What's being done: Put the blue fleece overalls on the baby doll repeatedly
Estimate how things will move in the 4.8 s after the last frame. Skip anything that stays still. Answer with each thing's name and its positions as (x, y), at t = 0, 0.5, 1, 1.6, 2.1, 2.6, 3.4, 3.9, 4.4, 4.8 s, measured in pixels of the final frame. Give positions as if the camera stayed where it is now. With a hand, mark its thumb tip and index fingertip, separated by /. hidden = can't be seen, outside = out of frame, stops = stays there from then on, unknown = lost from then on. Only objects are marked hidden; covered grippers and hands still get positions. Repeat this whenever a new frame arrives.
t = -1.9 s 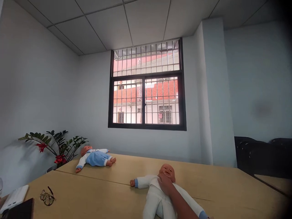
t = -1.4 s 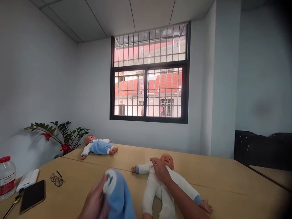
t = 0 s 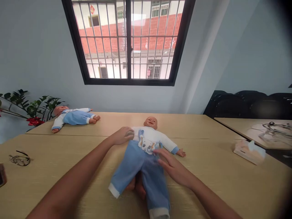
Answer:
blue fleece overalls: (142, 163) (142, 165) (148, 177) (148, 177) (149, 175) (139, 176) (141, 177) (146, 172) (136, 167) (139, 175)
left hand: (134, 137)/(135, 134) (138, 136)/(137, 131) (143, 150)/(146, 140) (139, 157)/(137, 156) (137, 157)/(136, 157) unknown
right hand: (157, 161)/(152, 152) (147, 151)/(146, 143) (147, 149)/(148, 151) (154, 159)/(152, 157) unknown

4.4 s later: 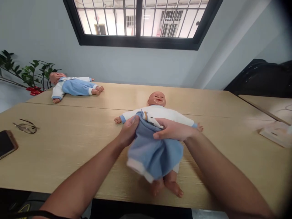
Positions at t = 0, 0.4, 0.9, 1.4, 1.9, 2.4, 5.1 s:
blue fleece overalls: (154, 147) (157, 155) (160, 140) (162, 143) (166, 141) (171, 152) (156, 144)
baby doll in white onesie: (159, 127) (159, 127) (159, 127) (159, 127) (159, 127) (159, 127) (157, 118)
left hand: (138, 116)/(146, 119) (153, 150)/(153, 143) (144, 122)/(148, 124) (154, 146)/(155, 139) (153, 153)/(158, 140) (153, 153)/(158, 144) (140, 134)/(140, 134)
right hand: (150, 139)/(146, 132) (157, 141)/(154, 141) (155, 137)/(145, 126) (156, 133)/(149, 128) (163, 130)/(158, 130) (164, 121)/(163, 138) unknown

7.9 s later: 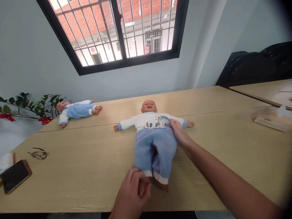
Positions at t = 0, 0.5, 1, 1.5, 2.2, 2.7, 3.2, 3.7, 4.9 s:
blue fleece overalls: (155, 144) (158, 149) (158, 148) (158, 149) (156, 149) (160, 151) (160, 149) (159, 145) (155, 141)
left hand: (145, 183)/(146, 180) (137, 139)/(135, 134) (141, 113)/(147, 118) (141, 116)/(141, 118) (160, 118)/(159, 124) (165, 132)/(162, 137) (165, 143)/(167, 141) (164, 126)/(170, 129) (154, 133)/(157, 126)
right hand: (170, 119)/(167, 120) (173, 122)/(168, 123) (179, 121)/(174, 123) (170, 123)/(170, 125) (170, 130)/(166, 132) (174, 127)/(170, 127) (175, 124)/(166, 127) (170, 133)/(166, 131) unknown

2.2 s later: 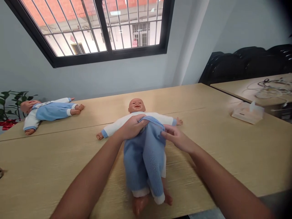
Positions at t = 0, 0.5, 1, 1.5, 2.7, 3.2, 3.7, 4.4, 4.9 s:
blue fleece overalls: (146, 153) (150, 156) (150, 154) (149, 149) (144, 144) (153, 159) (158, 156) (159, 150) (159, 149)
left hand: (150, 118)/(148, 124) (155, 135)/(152, 139) (155, 148)/(157, 142) (154, 128)/(161, 129) (144, 136)/(147, 126) (145, 165)/(146, 161) (155, 150)/(164, 137) (161, 141)/(162, 143) (157, 141)/(161, 136)
right hand: (160, 132)/(156, 133) (164, 128)/(160, 127) (165, 124)/(157, 127) (160, 134)/(156, 132) unknown

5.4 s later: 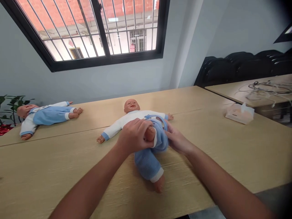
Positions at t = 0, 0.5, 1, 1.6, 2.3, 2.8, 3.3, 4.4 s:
blue fleece overalls: (152, 146) (156, 144) (152, 137) (156, 146) (152, 144) (154, 141) (153, 148) (149, 141)
baby doll in white onesie: (139, 128) (140, 128) (141, 128) (143, 128) (142, 128) (142, 131) (140, 134) (141, 138)
left hand: (151, 137)/(152, 126) (155, 143)/(155, 131) (179, 171)/(181, 157) (148, 139)/(141, 136) (133, 137)/(138, 126) (124, 135)/(126, 131) (143, 157)/(144, 150) (134, 142)/(131, 143)
right hand: (161, 129)/(156, 118) (165, 120)/(165, 115) (159, 128)/(155, 124) (161, 140)/(155, 124) (158, 178)/(154, 161) (185, 157)/(178, 152) (182, 163)/(183, 154) (198, 189)/(208, 195)

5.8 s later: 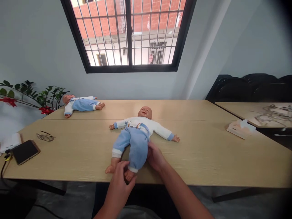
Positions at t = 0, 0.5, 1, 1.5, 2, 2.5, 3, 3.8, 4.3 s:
blue fleece overalls: (134, 141) (135, 140) (137, 140) (147, 142) (149, 140) (147, 141) (145, 139) (142, 136) (144, 139)
baby doll in white onesie: (139, 130) (140, 131) (141, 131) (147, 131) (147, 132) (147, 132) (147, 132) (147, 132) (150, 134)
left hand: (134, 175)/(130, 164) (111, 167)/(109, 163) (137, 186)/(134, 180) (125, 134)/(126, 132) (131, 126)/(132, 125) (132, 128)/(131, 125) (131, 127)/(131, 126) (133, 128)/(133, 128) (135, 129)/(135, 129)
right hand: (147, 141)/(143, 139) (152, 136)/(154, 135) (145, 148)/(152, 141) (164, 150)/(163, 141) (164, 142)/(162, 132) (136, 125)/(134, 124) (142, 128)/(142, 125) (137, 122)/(140, 126) (124, 127)/(122, 127)

